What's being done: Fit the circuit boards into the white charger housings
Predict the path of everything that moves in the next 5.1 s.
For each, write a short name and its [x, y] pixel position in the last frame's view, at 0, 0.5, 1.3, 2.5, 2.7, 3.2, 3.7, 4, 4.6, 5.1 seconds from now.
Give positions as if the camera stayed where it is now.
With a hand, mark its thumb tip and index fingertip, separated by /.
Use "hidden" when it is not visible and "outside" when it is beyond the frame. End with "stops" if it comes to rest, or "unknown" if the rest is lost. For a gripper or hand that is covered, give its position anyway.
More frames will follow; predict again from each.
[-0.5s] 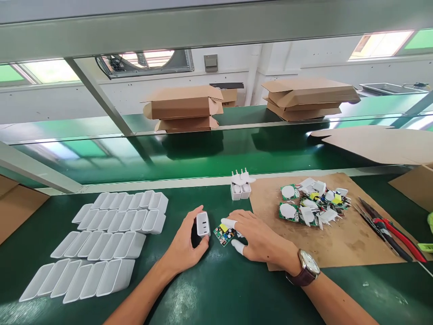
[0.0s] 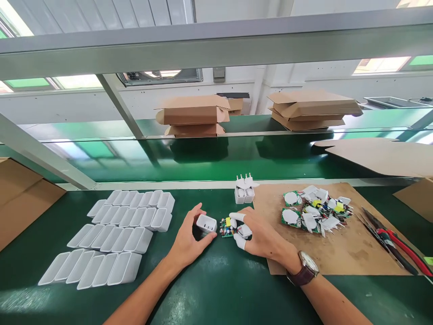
white charger housing: [206, 224] [205, 231] [209, 235] [210, 235] [214, 237] [212, 229] [216, 230] stops
circuit board with plug cap: [229, 227] [222, 228] [218, 234] [218, 232] [219, 236] [209, 224] [215, 224] [217, 225] [216, 227] [214, 227]
left hand: [208, 231]/[201, 206] [220, 239]/[210, 221] [217, 232]/[213, 222] [221, 235]/[214, 220] [222, 239]/[218, 223] [212, 233]/[208, 204] [214, 242]/[205, 206] [214, 235]/[205, 207] [206, 230]/[210, 227] [205, 227]/[207, 219]
right hand: [241, 231]/[229, 218] [235, 236]/[228, 220] [231, 243]/[218, 231] [230, 241]/[219, 224] [225, 246]/[217, 224] [225, 238]/[211, 231] [227, 236]/[219, 235] [228, 236]/[218, 230] stops

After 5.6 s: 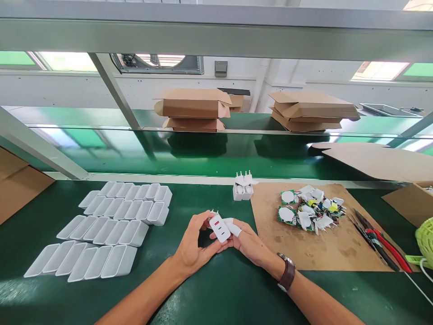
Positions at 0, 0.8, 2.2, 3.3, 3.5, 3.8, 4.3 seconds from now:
white charger housing: [220, 228] [229, 192] stops
circuit board with plug cap: [219, 205] [228, 184] hidden hidden hidden hidden hidden
white charger housing: [158, 213] [158, 213] [210, 225] [210, 221] [210, 223] stops
circuit board with plug cap: [287, 215] [287, 215] [236, 221] [230, 217] [222, 223] stops
left hand: [220, 236]/[211, 213] [229, 195]/[221, 179] [216, 238]/[211, 227] [211, 227]/[209, 204] [211, 228]/[212, 205] stops
right hand: [225, 221]/[214, 228] [248, 199]/[252, 182] [235, 224]/[230, 212] [245, 225]/[236, 212] [239, 232]/[227, 219] [238, 233]/[225, 218] [237, 232]/[225, 215]

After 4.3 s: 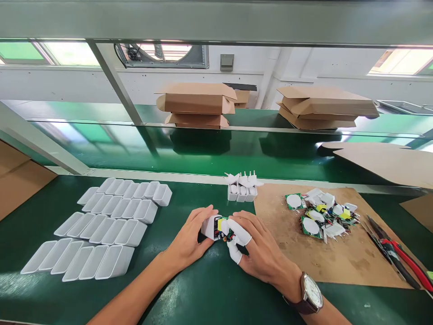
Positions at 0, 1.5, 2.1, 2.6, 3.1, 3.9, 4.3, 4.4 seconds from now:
white charger housing: [210, 227] [220, 230] [221, 230] [220, 232] [219, 230] [213, 224] [216, 192] [222, 191]
circuit board with plug cap: [223, 228] hidden [220, 224] [218, 227] [216, 225] [221, 207] [215, 183] [222, 182]
left hand: [210, 234]/[213, 209] [215, 239]/[215, 209] [216, 240]/[208, 204] [206, 223]/[212, 219] [206, 222]/[210, 217] [213, 230]/[203, 205] [217, 198]/[207, 182] [221, 196]/[214, 179]
right hand: [238, 238]/[225, 220] [238, 232]/[229, 218] [231, 238]/[221, 235] [228, 237]/[220, 228] [228, 238]/[219, 227] [234, 227]/[224, 216] [255, 204]/[259, 186] [252, 204]/[255, 187]

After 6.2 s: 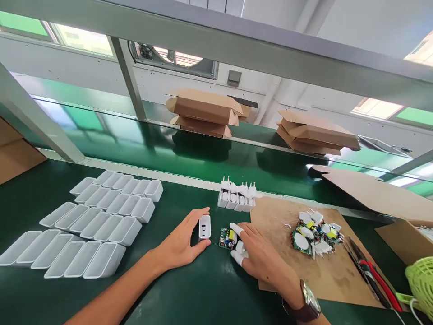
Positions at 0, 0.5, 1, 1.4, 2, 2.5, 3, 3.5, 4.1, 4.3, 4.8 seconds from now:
white charger housing: [204, 227] [206, 227] [214, 230] [215, 234] [216, 234] [215, 234] [220, 236] [221, 233] [222, 234] [224, 233] [228, 236]
circuit board with plug cap: [229, 238] [234, 225] [226, 233] [223, 236] [223, 235] [223, 234] [214, 234] [215, 232] [211, 234] [211, 234] [228, 217]
left hand: [205, 239]/[209, 210] [207, 241]/[207, 207] [210, 236]/[219, 212] [209, 236]/[222, 216] [209, 236]/[223, 218] [212, 238]/[222, 219] [213, 244]/[217, 214] [212, 244]/[205, 204] [211, 235]/[213, 225] [211, 234]/[210, 227] [221, 253]/[215, 217]
right hand: [239, 249]/[231, 232] [241, 234]/[238, 222] [237, 248]/[233, 231] [238, 249]/[228, 234] [238, 248]/[227, 237] [234, 247]/[225, 232] [230, 242]/[221, 230] [227, 243]/[218, 234] [227, 242]/[218, 233] [225, 242]/[220, 231] [227, 239]/[218, 229]

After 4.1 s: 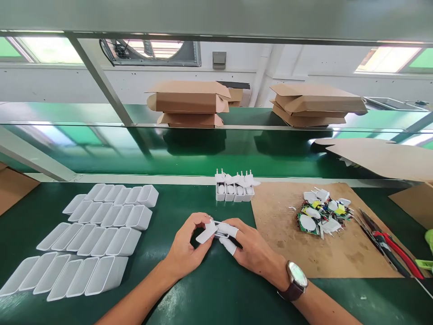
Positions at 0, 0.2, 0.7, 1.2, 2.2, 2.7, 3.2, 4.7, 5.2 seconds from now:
white charger housing: [230, 193] [230, 193] [230, 193] [230, 193] [221, 163] [173, 157] stops
white charger housing: [221, 193] [221, 193] [221, 193] [221, 193] [212, 162] [165, 157] stops
white charger housing: [216, 231] [218, 230] [222, 233] [210, 238] [203, 161] [158, 156] stops
circuit board with plug cap: [209, 231] [209, 231] [225, 210] [227, 207] hidden hidden hidden hidden hidden
white charger housing: [116, 272] [116, 272] [116, 272] [116, 272] [116, 272] hidden hidden [208, 221] [206, 221]
circuit board with plug cap: [308, 223] [308, 223] [308, 223] [308, 223] [308, 223] [308, 223] [309, 225] [232, 219] [232, 209]
white charger with plug pins: [239, 191] [239, 191] [239, 191] [239, 191] [229, 161] [181, 156] stops
white charger with plug pins: [249, 190] [249, 190] [249, 190] [249, 190] [238, 161] [189, 156] stops
left hand: [209, 232]/[209, 222] [209, 231]/[207, 224] [221, 248]/[209, 213] [213, 236]/[203, 211] [214, 166]/[203, 151] [206, 180]/[195, 157] unknown
right hand: [227, 236]/[216, 229] [225, 236]/[218, 226] [225, 233]/[216, 225] [229, 229]/[217, 221] [239, 168]/[239, 150] [265, 172]/[257, 160] [317, 228]/[296, 220] [243, 226]/[232, 208] [241, 221]/[238, 199]

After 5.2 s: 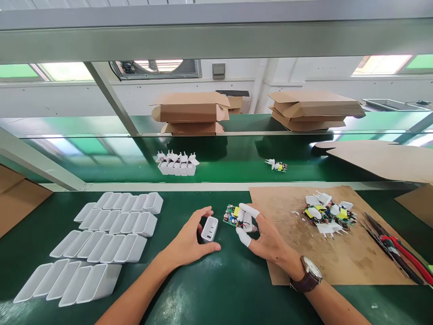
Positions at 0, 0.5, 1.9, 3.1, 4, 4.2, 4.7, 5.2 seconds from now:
white charger housing: [210, 228] [207, 229] [208, 232] [226, 228] [220, 229] [215, 230] [204, 227] [206, 226]
circuit board with plug cap: [234, 216] [225, 233] [225, 233] hidden [219, 222] [218, 225] [214, 224] [218, 223]
circuit board with plug cap: [277, 165] [277, 165] [277, 165] [277, 165] [277, 165] [277, 165] [220, 167] [217, 201]
left hand: [216, 243]/[211, 209] [212, 232]/[215, 216] [219, 237]/[220, 218] [221, 243]/[224, 218] [211, 238]/[203, 202] [202, 221]/[205, 194] [220, 167]/[216, 160] [208, 197]/[209, 189]
right hand: [244, 227]/[239, 205] [237, 243]/[228, 225] [236, 243]/[225, 230] [238, 229]/[230, 215] [232, 238]/[221, 234] [230, 239]/[219, 232] [232, 242]/[227, 241] [229, 237]/[226, 231]

